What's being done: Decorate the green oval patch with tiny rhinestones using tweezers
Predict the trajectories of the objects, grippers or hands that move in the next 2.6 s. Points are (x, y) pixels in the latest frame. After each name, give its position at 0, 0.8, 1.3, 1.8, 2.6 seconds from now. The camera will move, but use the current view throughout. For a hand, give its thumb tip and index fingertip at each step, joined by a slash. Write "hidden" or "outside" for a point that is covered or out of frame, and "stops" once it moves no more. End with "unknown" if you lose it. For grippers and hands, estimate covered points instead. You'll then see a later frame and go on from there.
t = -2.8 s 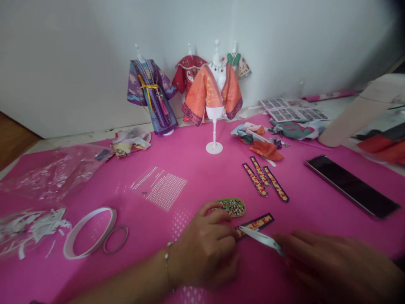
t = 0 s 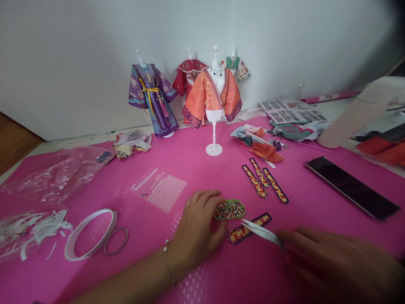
green oval rhinestone tray: (228, 209) (234, 214) (239, 221) (240, 222) (231, 211)
left hand: (220, 216)/(227, 205) (229, 220)/(233, 210) (237, 227)/(239, 214) (238, 227)/(240, 216) (224, 217)/(229, 208)

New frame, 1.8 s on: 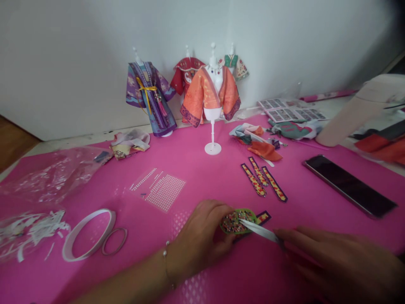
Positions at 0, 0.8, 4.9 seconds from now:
green oval rhinestone tray: (238, 221) (230, 210) (229, 209)
left hand: (236, 226)/(238, 215) (222, 216)/(228, 207) (235, 253)/(235, 261)
right hand: (297, 247)/(274, 241) (299, 248)/(276, 241) (296, 248)/(280, 248)

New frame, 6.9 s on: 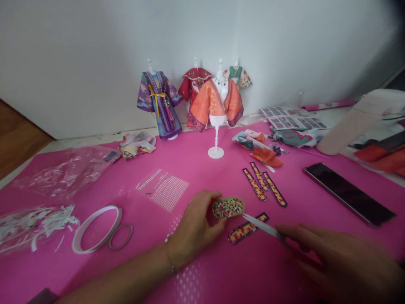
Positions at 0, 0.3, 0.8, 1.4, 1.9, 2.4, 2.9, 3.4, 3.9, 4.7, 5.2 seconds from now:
green oval rhinestone tray: (228, 207) (228, 205) (227, 203) (227, 204) (229, 206) (232, 210) (232, 208) (231, 208) (232, 210) (241, 226) (239, 222)
white tweezers with red handle: (269, 230) (269, 229) (269, 229) (269, 229) (270, 229) (270, 228) (270, 228) (268, 229) (269, 229) (266, 239) (269, 232)
left hand: (220, 217)/(222, 200) (217, 212)/(221, 196) (216, 211)/(219, 195) (216, 212)/(219, 195) (219, 214)/(221, 199) (226, 221)/(225, 201) (222, 217)/(224, 199) (224, 217)/(223, 200) (224, 219)/(224, 200) (234, 235)/(237, 214) (232, 232)/(233, 210)
right hand: (293, 245)/(273, 232) (293, 244)/(273, 232) (295, 244)/(273, 233) (296, 244)/(274, 233) (297, 243)/(275, 232) (294, 246)/(273, 233) (295, 246)/(273, 234) (292, 248)/(273, 235) (292, 244)/(273, 234) (296, 251)/(272, 241) (294, 253)/(275, 237)

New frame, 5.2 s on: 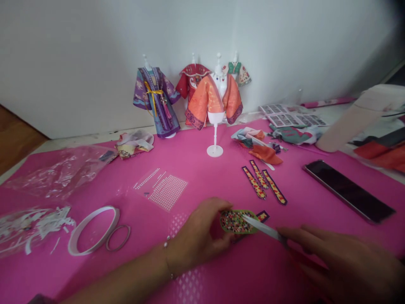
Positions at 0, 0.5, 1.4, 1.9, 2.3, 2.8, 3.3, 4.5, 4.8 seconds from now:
green oval rhinestone tray: (239, 221) (231, 206) (232, 208) (240, 222) (242, 224) stops
white tweezers with red handle: (269, 231) (270, 230) (270, 230) (267, 234) (266, 237) stops
left hand: (232, 231)/(233, 209) (220, 216)/(222, 197) (222, 218)/(222, 197) (236, 232)/(235, 209) (236, 234)/(237, 211) (236, 234)/(237, 212) (235, 235)/(237, 212) (235, 237)/(239, 214) (235, 237)/(239, 215)
right hand: (294, 251)/(275, 235) (292, 250)/(275, 236) (295, 247)/(274, 232) (294, 253)/(274, 239) (296, 250)/(272, 242) (293, 251)/(271, 243) (294, 249)/(271, 239) (295, 249)/(271, 245) (295, 249)/(270, 244)

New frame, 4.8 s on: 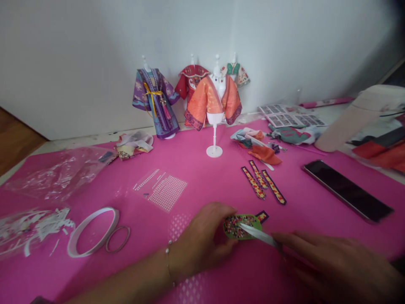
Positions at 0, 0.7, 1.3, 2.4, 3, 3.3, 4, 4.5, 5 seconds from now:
green oval rhinestone tray: (242, 227) (242, 225) (231, 212) stops
white tweezers with red handle: (265, 238) (267, 235) (264, 228) (256, 225) (255, 225) (255, 224) stops
left hand: (235, 237)/(238, 215) (234, 235)/(237, 213) (221, 218)/(227, 205) (229, 225)/(237, 209) (226, 225)/(235, 208) (222, 217)/(230, 208) (225, 206)/(236, 209) (229, 212)/(226, 214) (229, 212)/(228, 212)
right hand: (294, 249)/(269, 244) (295, 251)/(274, 235) (287, 243)/(272, 238) (280, 236)/(258, 229) (283, 238)/(260, 231) (281, 236)/(262, 231) (287, 230)/(264, 227) (284, 232)/(263, 228) (287, 230)/(264, 228)

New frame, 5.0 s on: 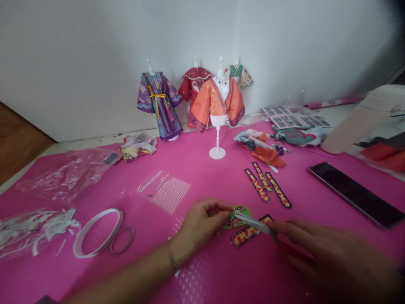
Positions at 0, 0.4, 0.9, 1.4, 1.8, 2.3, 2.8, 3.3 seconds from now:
left hand: (233, 215)/(231, 215) (232, 217)/(228, 216) (234, 215)/(232, 220) (240, 215)/(231, 226) stops
right hand: (293, 234)/(269, 232) (291, 238)/(269, 233) (294, 236)/(269, 233) (294, 240)/(266, 233) (297, 241)/(268, 235) (293, 241)/(266, 235) stops

